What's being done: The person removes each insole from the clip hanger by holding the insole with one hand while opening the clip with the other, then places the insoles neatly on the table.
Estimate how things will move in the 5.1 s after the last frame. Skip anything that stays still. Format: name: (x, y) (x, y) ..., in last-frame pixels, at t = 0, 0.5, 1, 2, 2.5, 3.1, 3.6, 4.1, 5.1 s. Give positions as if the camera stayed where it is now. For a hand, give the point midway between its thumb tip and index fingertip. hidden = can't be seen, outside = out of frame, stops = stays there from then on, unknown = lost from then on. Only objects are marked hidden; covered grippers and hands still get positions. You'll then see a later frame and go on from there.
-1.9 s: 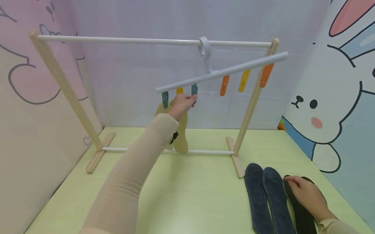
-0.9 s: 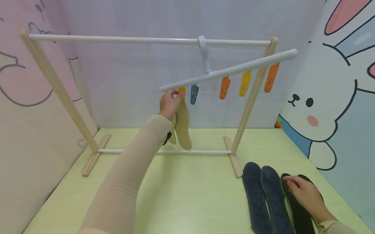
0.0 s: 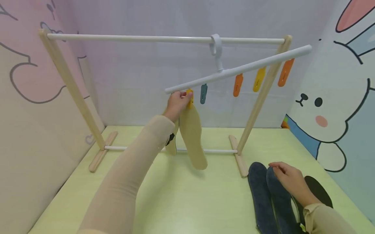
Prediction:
beige insole: (193, 135) (192, 135) (195, 139) (199, 143) (195, 144) (196, 145) (196, 145) (197, 147) (203, 151)
beige insole: (172, 138) (171, 139) (175, 139) (179, 141) (177, 142) (178, 146) (167, 130) stops
left hand: (188, 94) (189, 96) (192, 98) (195, 101) (195, 101) (198, 98) (196, 97) stops
right hand: (270, 166) (249, 161) (232, 156) (206, 150) (201, 151) (203, 152) (203, 151) (204, 153) (210, 157)

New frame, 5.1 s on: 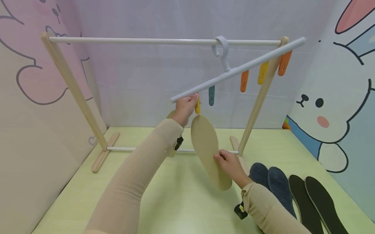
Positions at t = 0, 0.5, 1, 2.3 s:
beige insole: (209, 151) (223, 157) (231, 157) (269, 170)
right hand: (214, 158) (228, 162) (235, 161) (274, 171)

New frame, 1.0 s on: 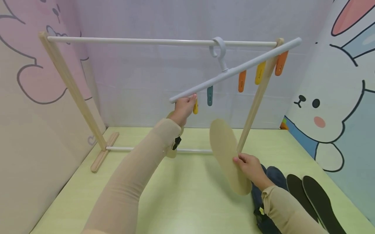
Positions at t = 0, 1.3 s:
beige insole: (229, 156) (266, 169)
right hand: (232, 160) (271, 170)

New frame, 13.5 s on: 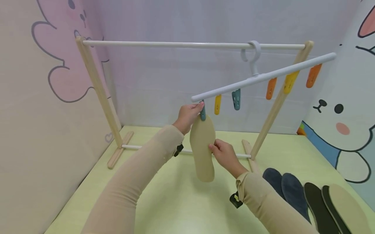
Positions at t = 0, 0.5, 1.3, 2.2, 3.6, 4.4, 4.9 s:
beige insole: (203, 148) (204, 148) (210, 151) (221, 151) (235, 152) (247, 155) (252, 157)
left hand: (204, 106) (203, 105) (201, 105) (196, 105) stops
right hand: (209, 148) (212, 149) (216, 151) (228, 151) (242, 152) (252, 154) (258, 157)

